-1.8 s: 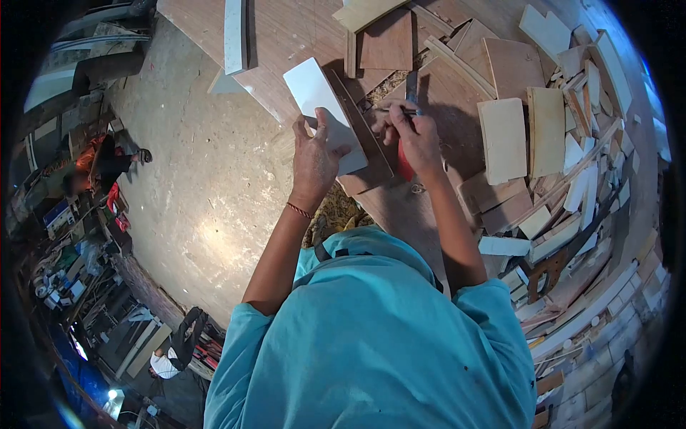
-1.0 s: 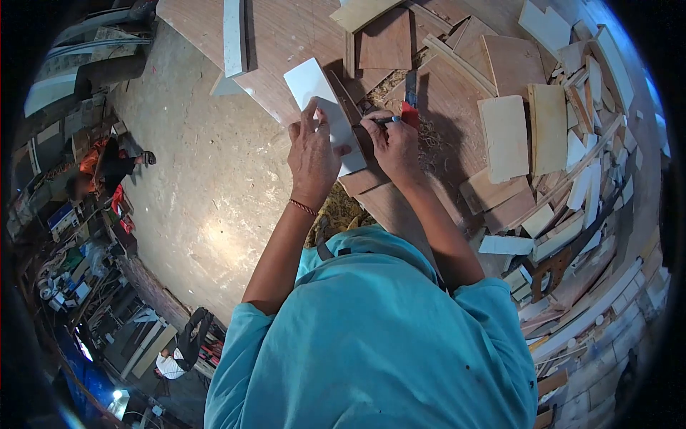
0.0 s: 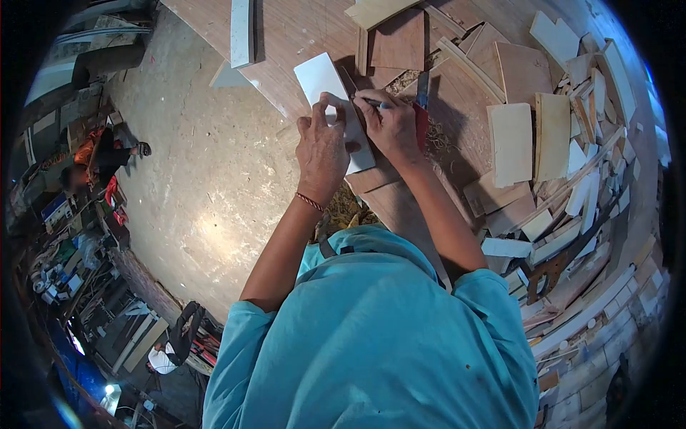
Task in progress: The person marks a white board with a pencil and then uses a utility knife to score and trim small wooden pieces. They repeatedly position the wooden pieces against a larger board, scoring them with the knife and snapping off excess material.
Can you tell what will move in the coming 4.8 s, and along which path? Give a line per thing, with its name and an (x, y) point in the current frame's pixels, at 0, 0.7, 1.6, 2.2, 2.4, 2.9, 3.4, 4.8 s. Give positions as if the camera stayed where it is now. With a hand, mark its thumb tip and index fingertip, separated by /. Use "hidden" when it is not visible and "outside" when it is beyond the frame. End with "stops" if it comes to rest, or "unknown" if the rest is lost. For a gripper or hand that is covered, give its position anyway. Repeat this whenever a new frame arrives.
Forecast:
white rectangular board: (334, 113) (335, 113) (331, 100) (454, 51) (457, 61) (459, 67) stops
black pencil: (373, 102) (382, 129) (381, 110) (481, 87) (455, 81) (429, 83) stops
red utility knife: (422, 123) (422, 123) (422, 123) (422, 123) (422, 123) (425, 111) (416, 133) (396, 168)
small tan plywood piece: (359, 116) (359, 116) (359, 116) (314, 165) (307, 183) (307, 186) (284, 186) (273, 144)
left hand: (355, 149)/(344, 125) (352, 150)/(343, 127) (331, 136)/(320, 105) (319, 136)/(321, 135) (320, 145)/(322, 143) (334, 170)/(326, 130) (312, 170)/(315, 149) (326, 158)/(325, 145)
right hand: (362, 99)/(364, 97) (367, 127)/(370, 124) (355, 150)/(362, 132) (447, 103)/(473, 90) (427, 102)/(454, 86) (380, 135)/(392, 130) (398, 151)/(411, 141) (372, 164)/(387, 169)

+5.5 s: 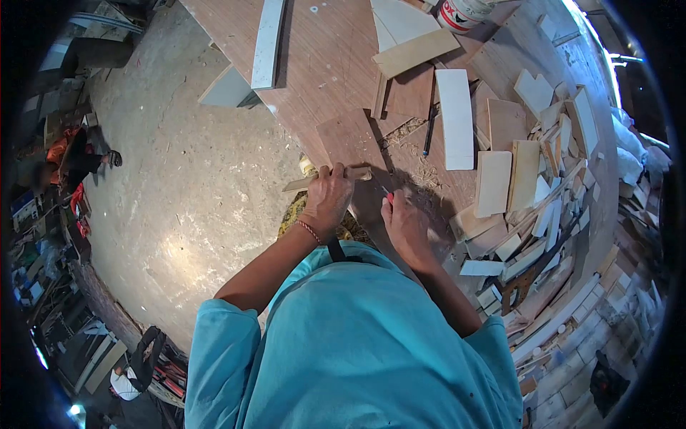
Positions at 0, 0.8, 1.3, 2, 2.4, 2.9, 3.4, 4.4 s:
red utility knife: (390, 198) (387, 194) (385, 193) (384, 190) (383, 182) (382, 188) (381, 187) (390, 191)
right hand: (384, 201)/(393, 203) (384, 196)/(394, 198) (381, 197)/(391, 195) (383, 197)/(389, 196) (382, 192)/(390, 189) (384, 196)/(390, 199) (386, 194)/(388, 196) (387, 197)/(396, 198)

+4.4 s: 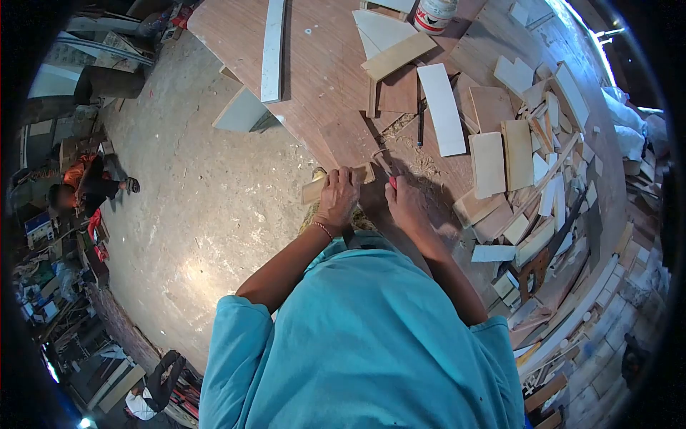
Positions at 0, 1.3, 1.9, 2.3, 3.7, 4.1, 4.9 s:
red utility knife: (392, 183) (395, 204) (395, 201) (391, 197) (384, 183) stops
right hand: (388, 184)/(397, 185) (390, 205)/(397, 199) (390, 204)/(399, 190) (387, 197)/(396, 196) (381, 188)/(388, 185) stops

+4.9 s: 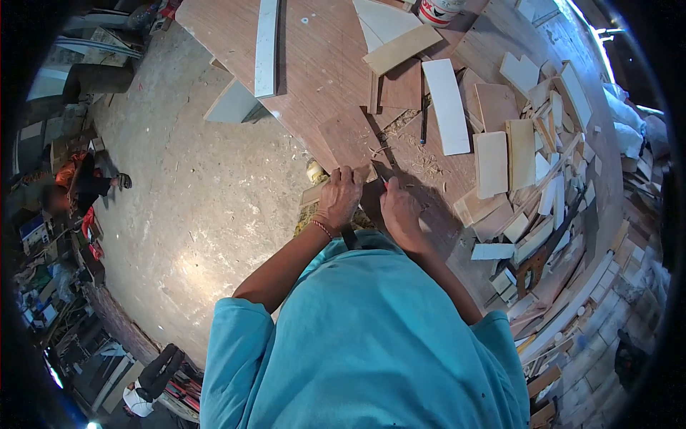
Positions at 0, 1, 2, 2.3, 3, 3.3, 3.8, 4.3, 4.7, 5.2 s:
red utility knife: (387, 187) (402, 176) (393, 186) (395, 189) (393, 188) (391, 181) (390, 185) (391, 186) (390, 186) (416, 193)
small tan plywood piece: (339, 182) (342, 169) (344, 175) (344, 174) (344, 175) (345, 175) (345, 175) (343, 175) (343, 175) (354, 187)
left hand: (353, 189)/(352, 178) (346, 171)/(345, 158) (357, 176)/(362, 166) (356, 174)/(360, 163) (357, 176)/(361, 165) (359, 178)/(363, 165) (358, 176)/(361, 165) (358, 174)/(361, 165) (359, 176)/(361, 166) (367, 177)/(367, 170)
right hand: (383, 191)/(390, 188) (387, 177)/(396, 176) (389, 190)/(396, 192) (391, 191)/(397, 194) (389, 189)/(397, 193) (387, 184)/(394, 188) (386, 189)/(393, 192) (387, 189)/(393, 191) (385, 191)/(392, 193) (402, 187)/(404, 195)

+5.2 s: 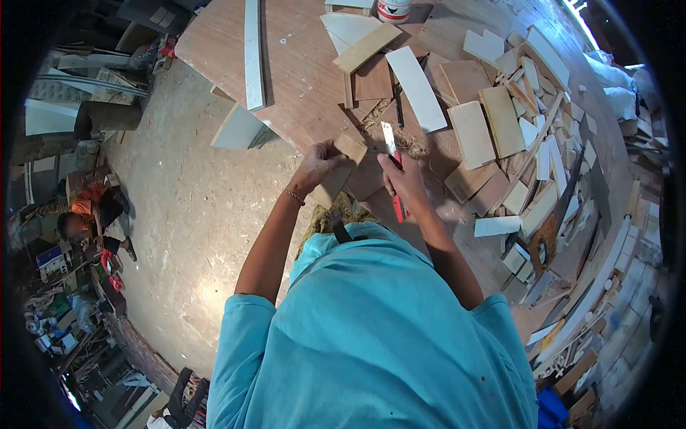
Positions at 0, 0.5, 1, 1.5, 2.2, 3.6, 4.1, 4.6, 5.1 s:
red utility knife: (396, 167) (388, 162) (387, 168) (377, 172) (377, 173) (383, 156) (382, 163) stops
small tan plywood piece: (337, 169) (344, 155) (333, 166) (328, 168) (327, 166) (333, 157) (327, 150) (327, 156) (326, 156)
left hand: (347, 158)/(347, 154) (354, 177)/(338, 139) (342, 182)/(345, 158) (339, 177)/(343, 158) (336, 174)/(340, 157) (327, 158)/(324, 147) (334, 150)/(337, 138) (339, 157)/(341, 144) (336, 156)/(340, 144)
right hand: (380, 162)/(386, 172) (371, 161)/(373, 168) (379, 167)/(389, 168) (373, 173)/(381, 171) (371, 175)/(383, 175) (366, 154)/(372, 156) (377, 167)/(386, 172) stops

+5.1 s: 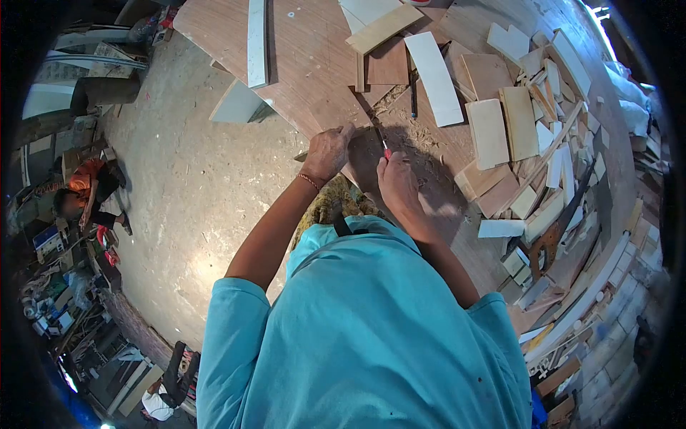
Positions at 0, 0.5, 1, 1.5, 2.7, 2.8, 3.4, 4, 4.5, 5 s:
red utility knife: (388, 156) (383, 154) (383, 152) (401, 150) (385, 167) (387, 167) (388, 172) (391, 175) (399, 171) (397, 172)
small tan plywood piece: (332, 144) (333, 143) (332, 143) (347, 147) (331, 157) (330, 156) (334, 163) stops
left hand: (343, 144)/(348, 131) (343, 143)/(348, 132) (341, 144)/(347, 131) (354, 143)/(355, 132) (347, 165)/(351, 145) (348, 164)/(352, 145) (351, 175)/(356, 152) (355, 174)/(356, 152) (361, 172)/(359, 153) (359, 168)/(351, 137)
right hand: (381, 159)/(390, 164) (377, 156)/(387, 161) (376, 157)/(385, 161) (388, 141)/(390, 147) (381, 171)/(391, 175) (382, 170)/(392, 174) (383, 176)/(393, 179) (385, 179)/(395, 183) (386, 159)/(392, 167) (388, 174)/(397, 176)

